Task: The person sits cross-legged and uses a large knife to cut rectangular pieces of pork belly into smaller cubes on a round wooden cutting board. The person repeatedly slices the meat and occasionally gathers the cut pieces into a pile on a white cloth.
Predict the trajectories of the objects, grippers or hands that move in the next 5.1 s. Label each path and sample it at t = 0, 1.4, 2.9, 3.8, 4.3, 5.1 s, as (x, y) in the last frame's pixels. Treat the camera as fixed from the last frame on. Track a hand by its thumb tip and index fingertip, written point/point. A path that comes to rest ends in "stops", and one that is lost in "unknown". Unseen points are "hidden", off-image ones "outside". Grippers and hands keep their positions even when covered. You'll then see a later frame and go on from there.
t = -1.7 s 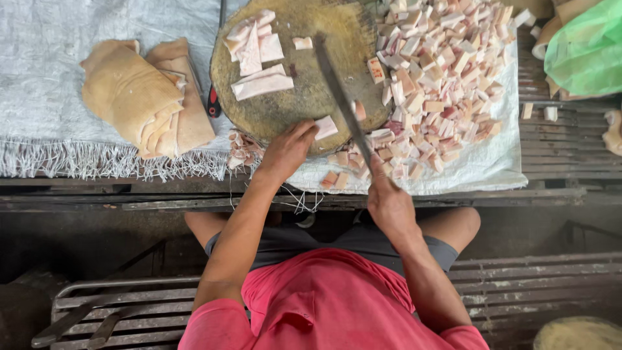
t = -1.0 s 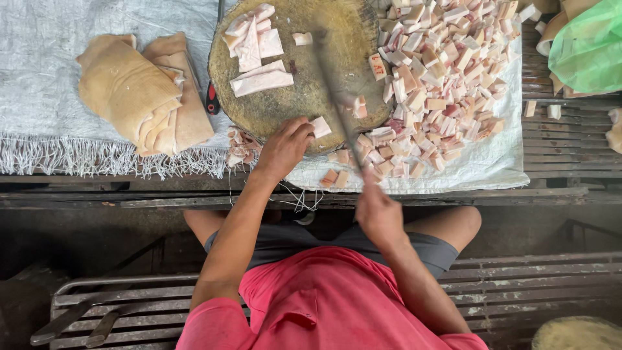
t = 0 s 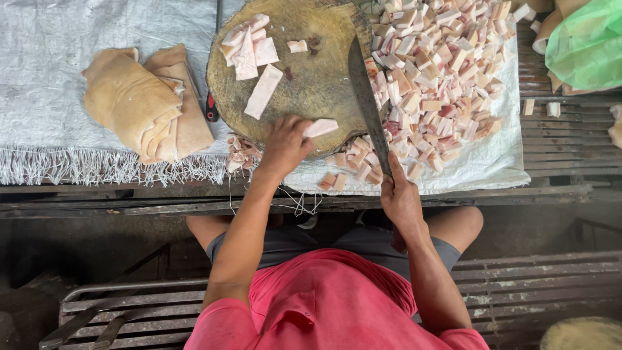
large knife with wooden handle: (372, 117) (332, 127) (333, 149) (348, 124) (342, 122) (384, 106)
long pale pork belly strip: (263, 91) (263, 91) (282, 111) (328, 131) (328, 129) (323, 132)
left hand: (312, 141)/(310, 124) (319, 141)/(315, 134) (275, 131)/(266, 113) (294, 150)/(307, 136) (295, 147)/(310, 135) (305, 142)/(312, 133)
right hand: (387, 179)/(394, 151) (366, 199)/(364, 169) (362, 213)/(365, 184) (373, 193)/(376, 164) (372, 191)/(372, 161) (387, 194)/(404, 172)

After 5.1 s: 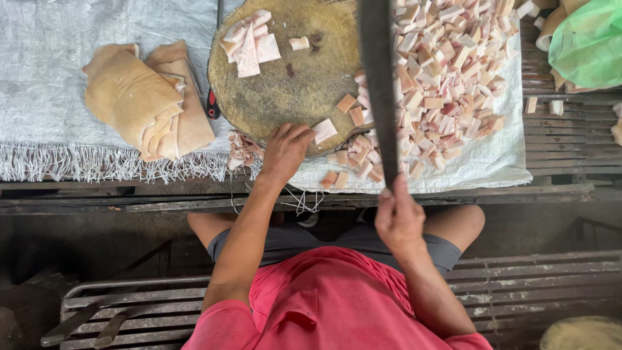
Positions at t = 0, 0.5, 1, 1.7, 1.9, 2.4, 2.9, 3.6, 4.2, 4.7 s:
large knife with wooden handle: (383, 105) (339, 130) (374, 89) (377, 107) (384, 92) (359, 103) (351, 115) (367, 105) (369, 106) (386, 91)
tapered pork belly strip: (247, 54) (247, 54) (251, 38) (330, 126) (326, 127) (319, 130) (315, 129) hidden hidden hidden
pink pork belly strip: hidden hidden hidden (249, 47) (249, 47) (249, 47) (249, 47) (256, 45) (292, 83) (324, 123)
left hand: (305, 141)/(312, 133) (286, 117)/(284, 108) (263, 59)/(238, 28) (319, 140)/(323, 114) (304, 146)/(310, 122) (305, 138)/(306, 128) (297, 133)/(300, 122) (258, 66)/(243, 41) (296, 97)/(282, 78) (311, 144)/(309, 114)
right hand: (386, 194)/(403, 172) (370, 207)/(374, 178) (386, 156)/(395, 129) (386, 177)/(397, 147) (395, 184)/(408, 154) (387, 192)/(395, 160) (376, 191)/(381, 159) (385, 170)/(392, 143) (383, 171)/(391, 143) (397, 182)/(410, 150)

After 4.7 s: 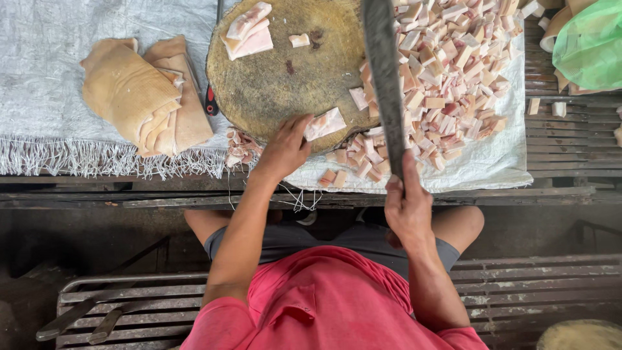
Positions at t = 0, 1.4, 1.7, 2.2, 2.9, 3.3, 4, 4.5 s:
large knife with wooden handle: (388, 92) (337, 114) (325, 129) (323, 139) (372, 98) (377, 102) (385, 95) (349, 118)
pink-streaked pork belly strip: (248, 21) (248, 21) (248, 21) (248, 21) (253, 18) (254, 31) (327, 128) (329, 128)
pork belly strip with tan skin: (253, 30) (253, 30) (253, 30) (253, 30) (253, 30) (266, 39) (258, 42) (258, 42)
left hand: (312, 144)/(310, 114) (298, 135)/(307, 128) (303, 135)/(306, 129) (267, 92)/(265, 83) (259, 48)/(243, 23) (252, 48)/(246, 42) (308, 148)/(308, 133) (309, 143)/(313, 132)
right hand: (397, 184)/(411, 153) (371, 192)/(374, 160) (358, 199)/(356, 168) (361, 201)/(360, 174) (388, 167)/(395, 138) (391, 171)/(398, 143) (392, 185)/(403, 161) (375, 193)/(377, 166)

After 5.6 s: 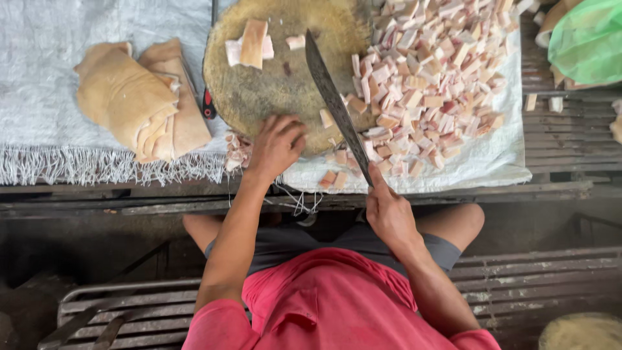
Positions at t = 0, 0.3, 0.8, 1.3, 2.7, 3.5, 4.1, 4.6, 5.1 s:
large knife with wooden handle: (343, 119) (325, 128) (351, 103) (358, 110) (324, 125) (349, 118) (366, 96) (347, 107) (343, 104)
pork belly strip with tan skin: (253, 43) (254, 38) (271, 51) (320, 122) (317, 125) hidden hidden hidden hidden
wide rectangular pork belly strip: (249, 51) (249, 51) (249, 51) (249, 51) (249, 51) (265, 59) (315, 125) (315, 128) (311, 132)
left hand: (303, 139)/(303, 131) (265, 77)/(254, 62) (266, 61)/(260, 54) (312, 132)/(300, 108) (309, 145)/(305, 129) (264, 88)/(251, 48) (307, 146)/(304, 122) (296, 151)/(303, 138) (297, 147)/(304, 135)
right hand: (372, 197)/(376, 164) (362, 193)/(362, 164) (378, 168)/(380, 141) (380, 184)/(387, 154) (360, 200)/(359, 168) (380, 186)/(380, 155) (390, 181)/(396, 152) (382, 193)/(382, 161) (380, 194)/(382, 160)

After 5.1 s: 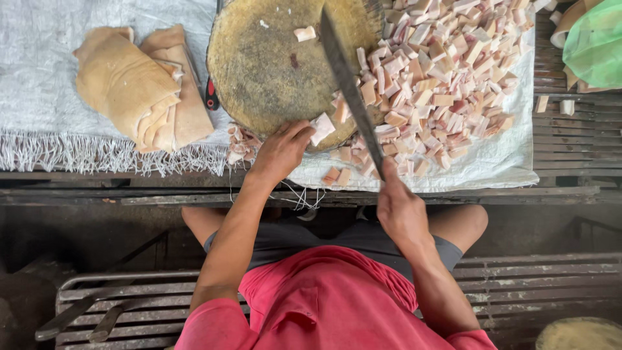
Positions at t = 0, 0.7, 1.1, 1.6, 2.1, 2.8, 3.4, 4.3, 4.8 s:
large knife with wooden handle: (354, 99) (334, 118) (338, 121) (389, 94) (461, 61) (334, 65) (339, 62) stops
pile of pork belly cubes: (440, 78) (440, 78) (440, 78) (440, 78) (439, 54) (464, 67) (463, 62) (490, 2) outside
left hand: (303, 142)/(311, 130) (306, 140)/(306, 132) (299, 136)/(298, 123) (380, 110)/(375, 70) (421, 87)/(426, 51) (335, 104)/(331, 84) (425, 159)/(395, 125) (506, 62)/(468, 24) (526, 7)/outside
right hand: (387, 194)/(392, 160) (365, 197)/(364, 167) (377, 206)/(378, 175) (407, 168)/(411, 138) (445, 137)/(460, 111) (330, 126)/(344, 93) (409, 156)/(447, 142) (465, 60)/(525, 49) (502, 18)/outside

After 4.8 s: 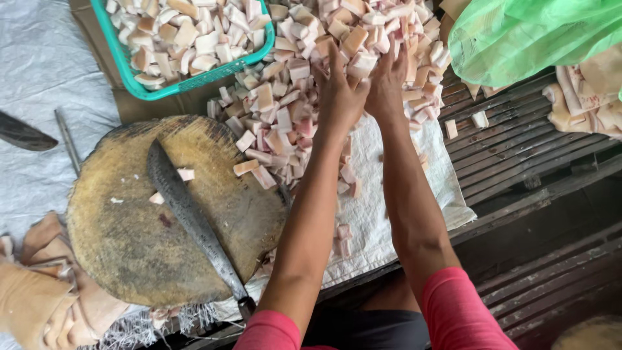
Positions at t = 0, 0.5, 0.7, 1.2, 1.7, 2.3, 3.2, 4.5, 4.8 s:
pile of pork belly cubes: (335, 68) (337, 99) (335, 98) (337, 74) (340, 56) (339, 95) stops
left hand: (369, 80)/(330, 40) (302, 173)/(271, 111) (300, 182)/(287, 123) (320, 168)/(328, 128) (322, 92)/(334, 45) (342, 225)/(320, 196) (320, 266)/(281, 253) (311, 252)/(294, 236) (322, 244)/(288, 228)
right hand: (363, 78)/(395, 35) (313, 251)/(348, 209) (298, 242)/(323, 204) (320, 162)/(340, 137) (336, 93)/(345, 43) (354, 169)/(377, 143) (304, 259)/(319, 219) (309, 250)/(306, 232) (310, 240)/(313, 212)

